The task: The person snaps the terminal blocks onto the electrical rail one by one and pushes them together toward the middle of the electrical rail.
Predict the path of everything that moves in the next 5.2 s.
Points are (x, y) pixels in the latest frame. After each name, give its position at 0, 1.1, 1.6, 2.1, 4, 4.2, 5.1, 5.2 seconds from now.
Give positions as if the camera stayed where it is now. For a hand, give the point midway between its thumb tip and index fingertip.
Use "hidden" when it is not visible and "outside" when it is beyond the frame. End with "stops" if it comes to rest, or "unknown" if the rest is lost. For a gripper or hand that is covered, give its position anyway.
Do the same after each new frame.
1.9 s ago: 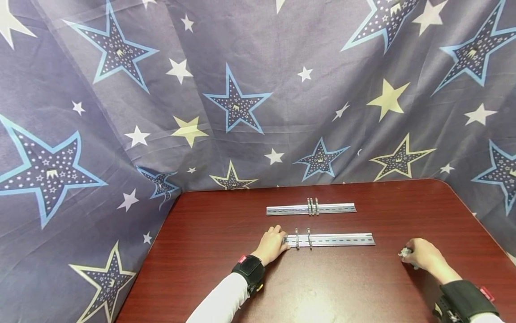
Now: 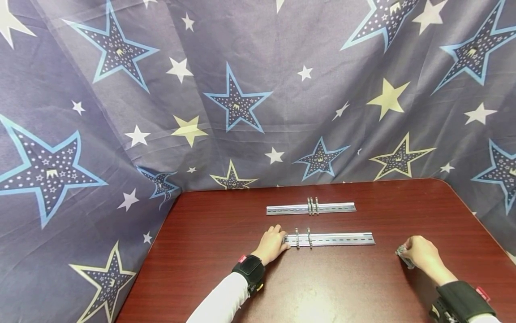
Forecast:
gray terminal block: (403, 255) (374, 243) (355, 237) (339, 236) (322, 238) stops
right hand: (392, 251) (362, 238) (345, 233) (330, 232) (314, 232) (313, 232) (312, 226) (312, 226)

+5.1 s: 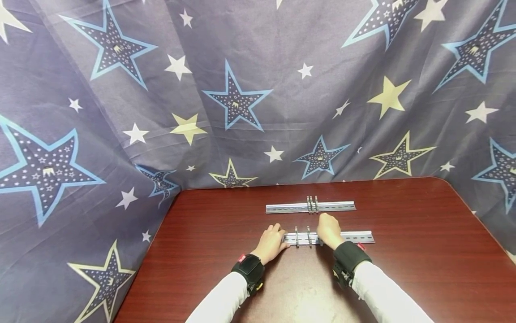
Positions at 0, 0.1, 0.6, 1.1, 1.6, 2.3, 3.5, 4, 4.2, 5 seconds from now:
right hand: (312, 225) (311, 225) (311, 227) (314, 226) (329, 223) (339, 229) (342, 238) (337, 237) stops

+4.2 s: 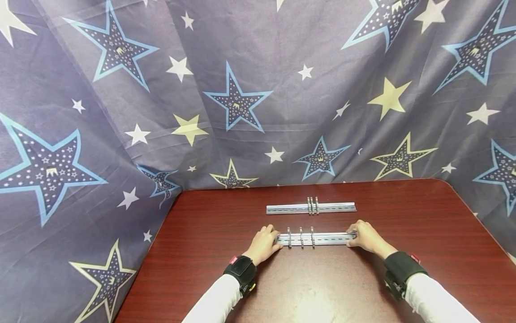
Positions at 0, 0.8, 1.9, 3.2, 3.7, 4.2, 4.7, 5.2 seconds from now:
left hand: (271, 239) (279, 229) (303, 232) (311, 234) (312, 234) (312, 233) (309, 230) (297, 231)

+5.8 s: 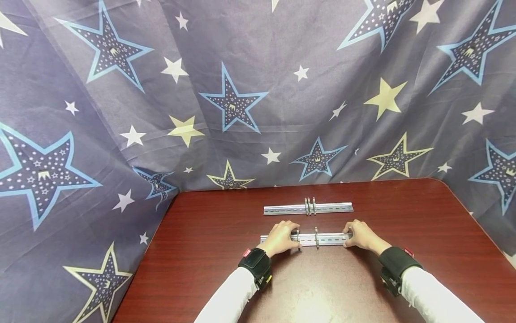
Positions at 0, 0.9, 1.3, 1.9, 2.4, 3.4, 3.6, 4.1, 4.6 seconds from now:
gray terminal block: (298, 237) (304, 237) (309, 236) stops
left hand: (289, 234) (296, 235) (300, 234) (303, 235) (305, 235) (297, 232) (293, 231) (281, 228) (278, 232)

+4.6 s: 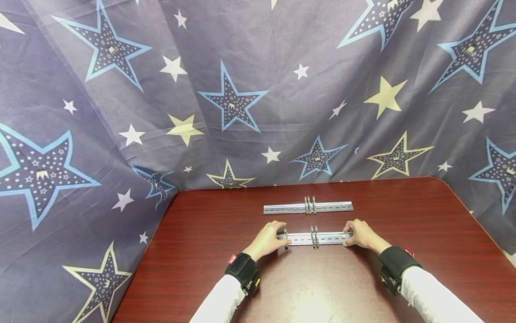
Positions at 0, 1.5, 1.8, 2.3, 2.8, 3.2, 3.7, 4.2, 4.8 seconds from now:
gray terminal block: (286, 237) (295, 237) (298, 236) (302, 236) (306, 236) stops
left hand: (278, 231) (287, 234) (291, 234) (295, 234) (299, 234) (302, 234) (302, 234) (293, 234) (272, 239)

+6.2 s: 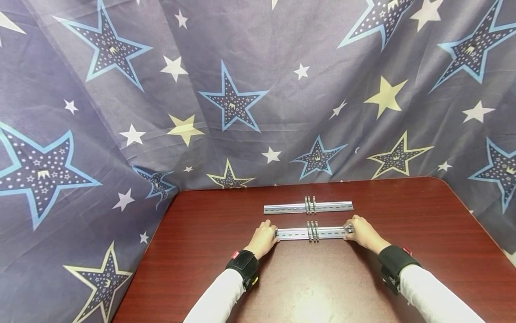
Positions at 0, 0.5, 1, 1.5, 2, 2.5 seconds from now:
silver slotted DIN rail: (310, 233) (310, 228) (310, 224) (310, 222) (310, 221) hidden
gray terminal block: (317, 231) (316, 225) (315, 222) (315, 220) (315, 219) hidden
gray terminal block: (313, 231) (312, 225) (312, 222) (311, 220) (312, 219) hidden
gray terminal block: (309, 231) (308, 225) (308, 222) (308, 220) (308, 219) hidden
left hand: (268, 235) (268, 230) (268, 226) stops
right hand: (334, 233) (333, 228) (332, 224) stops

